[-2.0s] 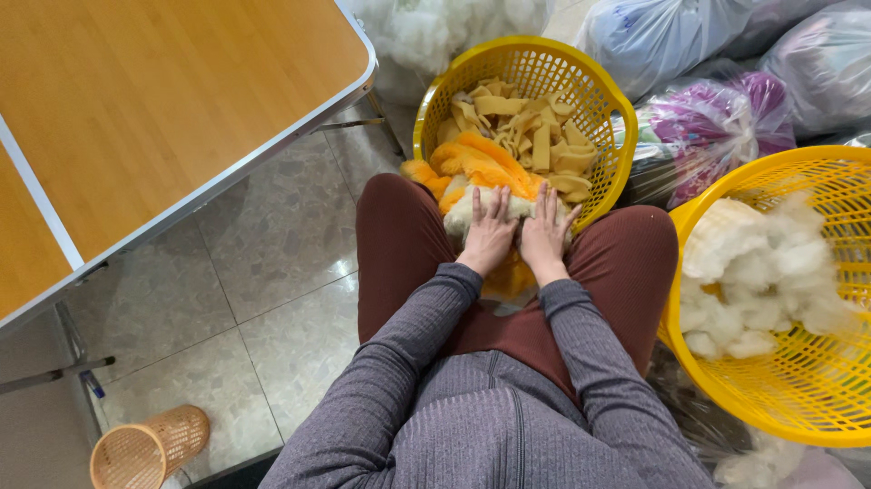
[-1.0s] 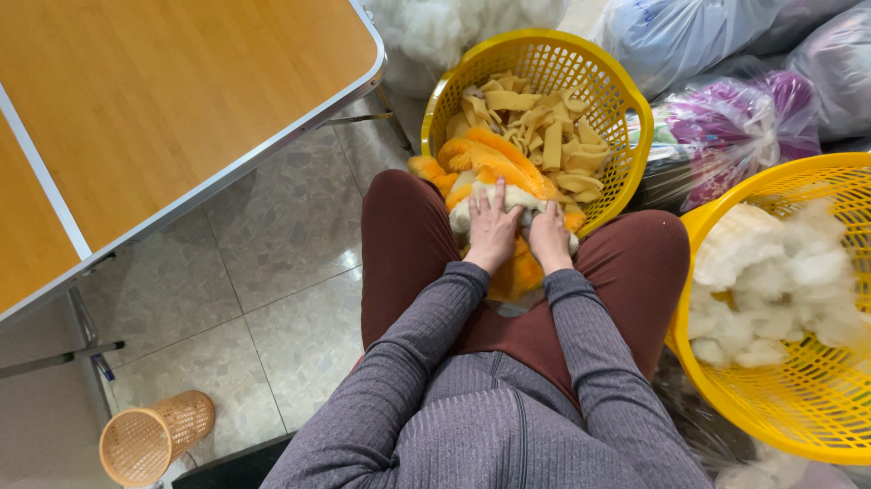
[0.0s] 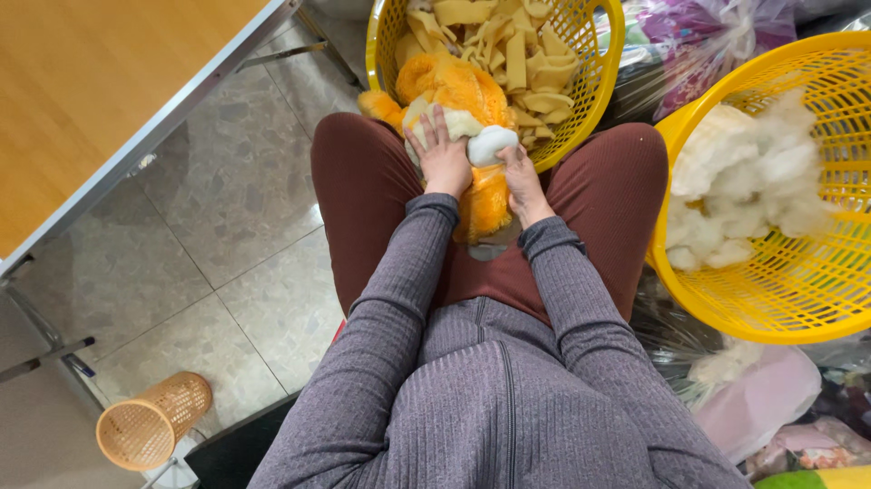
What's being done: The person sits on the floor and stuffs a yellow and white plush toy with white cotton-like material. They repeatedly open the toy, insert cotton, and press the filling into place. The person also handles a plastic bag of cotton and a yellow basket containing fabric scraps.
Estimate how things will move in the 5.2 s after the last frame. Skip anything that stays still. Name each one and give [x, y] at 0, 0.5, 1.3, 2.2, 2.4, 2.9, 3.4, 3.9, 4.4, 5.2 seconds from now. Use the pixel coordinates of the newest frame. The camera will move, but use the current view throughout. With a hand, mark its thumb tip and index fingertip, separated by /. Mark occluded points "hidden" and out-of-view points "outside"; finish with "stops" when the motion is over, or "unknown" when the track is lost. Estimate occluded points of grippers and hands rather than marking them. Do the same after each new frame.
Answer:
white cotton wad: [493, 144] [506, 142] [474, 126] [493, 135] [493, 127] [485, 121] [396, 58] hidden hidden hidden
left hand: [460, 154]/[465, 138] [486, 169]/[480, 147] [470, 138]/[448, 114] [480, 163]/[472, 124] [480, 163]/[473, 109] [473, 142]/[476, 121] [396, 91]/[383, 66] [612, 133]/[623, 96] [476, 159]/[475, 148] [468, 161]/[468, 162]
right hand: [502, 150]/[498, 141] [523, 137]/[511, 132] [492, 184]/[508, 142] [487, 176]/[515, 129] [492, 159]/[511, 138] [482, 174]/[501, 140] [489, 166]/[497, 145] [490, 155]/[511, 124] [494, 164]/[500, 157] [484, 167]/[500, 147]

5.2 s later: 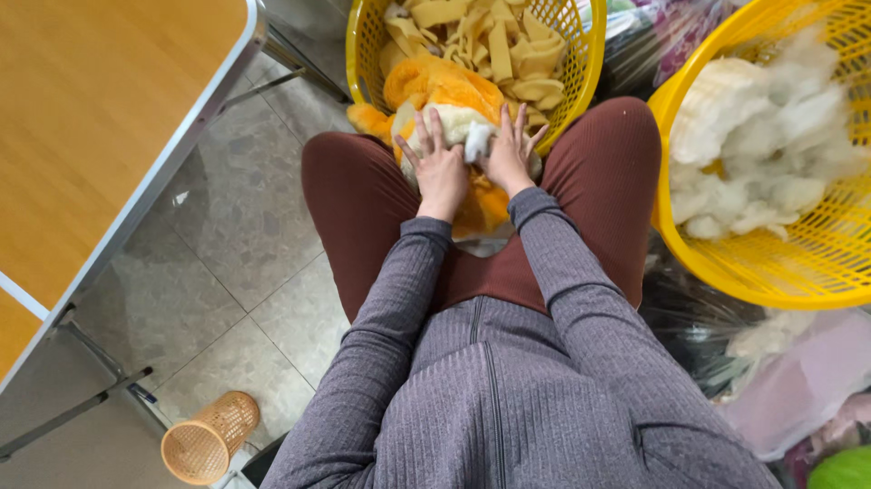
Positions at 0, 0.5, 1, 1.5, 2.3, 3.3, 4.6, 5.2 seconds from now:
orange and white plush toy: [446, 129] [457, 136] [455, 137] [452, 139] [474, 147] [461, 127] [454, 132] [461, 129]
white cotton wad: [478, 141] [488, 117] [484, 123] [466, 123] [407, 96] hidden hidden hidden
left hand: [457, 159]/[458, 160] [475, 163]/[464, 135] [483, 166]/[465, 136] [453, 152]/[448, 152] [412, 125]/[378, 107] [481, 155]/[471, 139] [484, 141]/[460, 134] [492, 151]/[478, 147]
right hand: [478, 160]/[492, 137] [496, 136]/[488, 133] [490, 146]/[485, 138] [485, 176]/[504, 113] [495, 177]/[503, 125] [489, 149]/[490, 143] [494, 161]/[501, 149] [496, 147]/[506, 120]

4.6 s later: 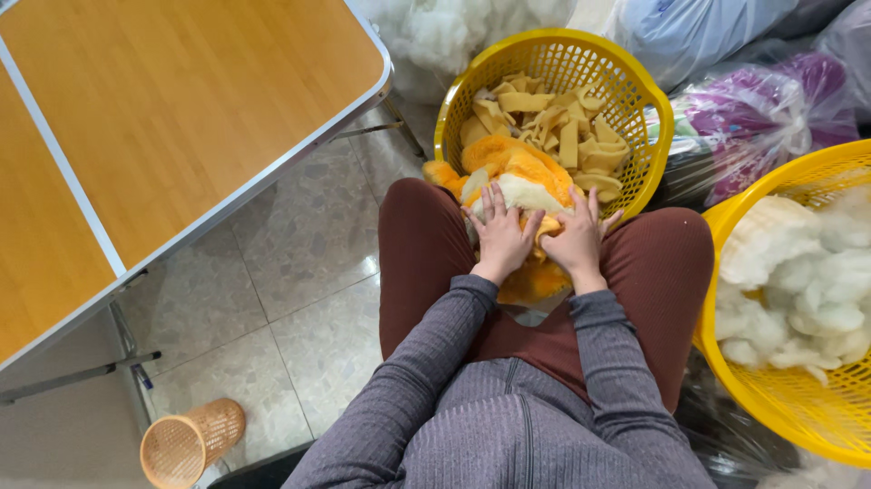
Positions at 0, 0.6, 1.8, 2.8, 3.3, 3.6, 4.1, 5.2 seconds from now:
left hand: [541, 215]/[519, 205] [545, 226]/[532, 219] [544, 229]/[542, 231] [536, 229]/[531, 210] [535, 224]/[528, 216] [551, 240]/[549, 228] [530, 230]/[528, 218] [539, 236]/[538, 227]
right hand: [544, 235]/[552, 227] [546, 225]/[560, 204] [556, 228]/[576, 204] [559, 238]/[567, 227] [558, 236]/[575, 204] [558, 226]/[588, 199] [550, 230]/[550, 227] [552, 225]/[548, 222]

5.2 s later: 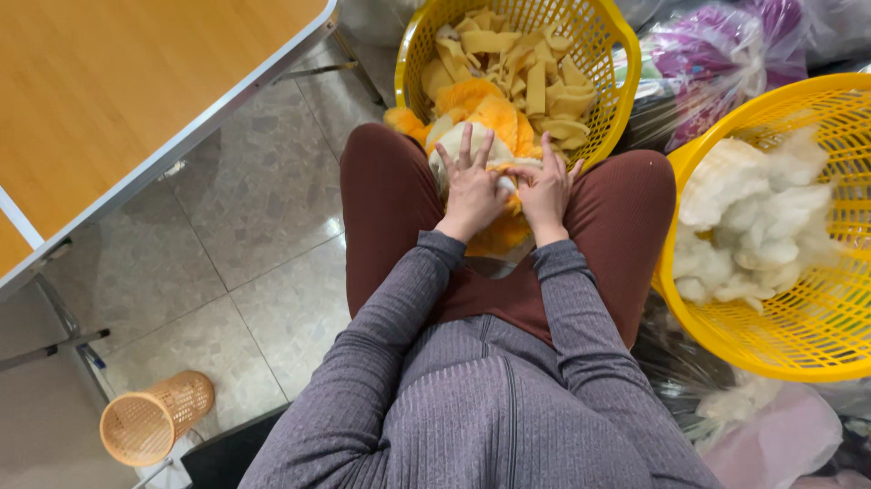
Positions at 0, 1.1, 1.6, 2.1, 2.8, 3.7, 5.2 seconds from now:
orange and white plush toy: [479, 149] [477, 153] [486, 150] [485, 153] [492, 161] [501, 155] [512, 147]
white cotton wad: [506, 183] [501, 182] [502, 174] [520, 168] [639, 128] [838, 244] [838, 244]
left hand: [503, 189]/[502, 179] [500, 178]/[491, 183] [497, 167]/[487, 170] [499, 190]/[480, 154] [495, 193]/[480, 172] [495, 166]/[485, 162] [512, 195]/[520, 178]
right hand: [516, 178]/[512, 174] [505, 196]/[499, 158] [495, 202]/[511, 163] [525, 183]/[535, 160] [648, 150]/[657, 129] [530, 164]/[539, 173] [539, 156]/[547, 150]

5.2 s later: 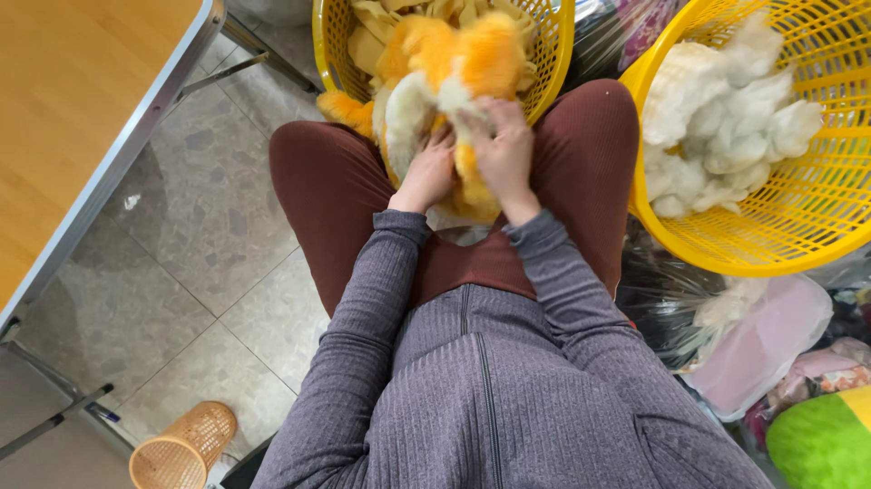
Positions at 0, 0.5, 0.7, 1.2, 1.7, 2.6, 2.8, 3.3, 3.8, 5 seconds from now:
orange and white plush toy: [438, 109] [423, 122] [422, 116] [423, 111] [447, 106] [517, 109] [483, 107] [462, 97] [454, 86] [415, 73]
left hand: [458, 157]/[461, 137] [412, 151]/[390, 130] [418, 159]/[408, 156] [398, 113]/[357, 90] [397, 107]/[391, 87] [485, 183]/[487, 166] [442, 137]/[450, 126] [428, 56]/[416, 18] [435, 93]/[422, 69] [365, 49]/[364, 33]
right hand: [462, 114]/[470, 104] [407, 228]/[398, 220] [448, 152]/[453, 149] [464, 109]/[468, 83] [504, 103]/[532, 52] [608, 88]/[591, 53] [553, 79]/[553, 70] [490, 113]/[488, 106] [498, 105]/[490, 57] outside

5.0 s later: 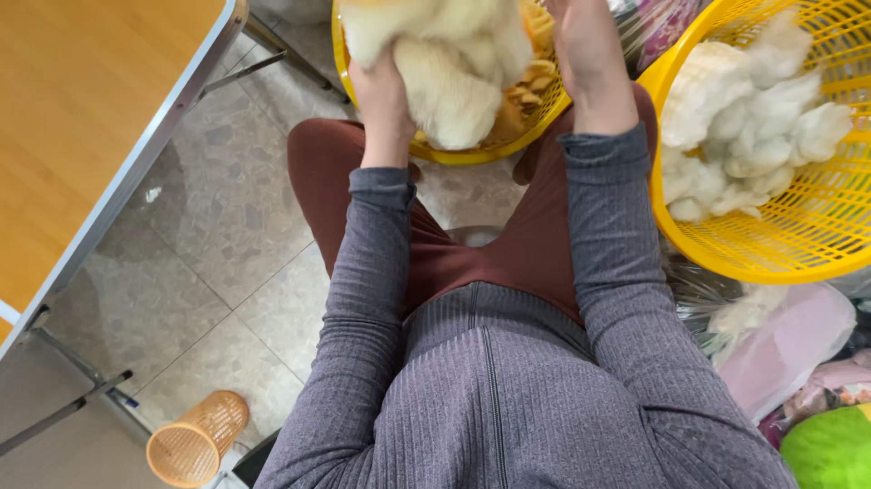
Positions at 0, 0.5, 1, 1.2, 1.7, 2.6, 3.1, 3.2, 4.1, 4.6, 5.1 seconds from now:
orange and white plush toy: [442, 61] [486, 58] [505, 56] [461, 65] [305, 73] [228, 42] [71, 116] [67, 131] stops
yellow basket of foam scraps: [465, 68] [465, 68] [465, 68] [465, 68] [465, 68] [465, 68] [465, 68] [465, 68] [452, 68] [458, 53] [483, 15]
left hand: [392, 35]/[392, 19] outside [478, 100]/[433, 8] [476, 64]/[449, 8] [387, 126]/[370, 101] [348, 89]/[316, 62] outside [58, 115]/outside [433, 139]/[384, 110] [443, 156]/[389, 160] [431, 138]/[436, 141]
right hand: outside [587, 53]/[570, 37] [580, 17]/outside [547, 106]/[543, 5] [465, 71]/[467, 41] [391, 172]/[385, 123] [406, 162]/[402, 124] [386, 179]/[378, 140] [476, 191]/[482, 169] [464, 170]/[454, 108] [489, 217]/[493, 209]

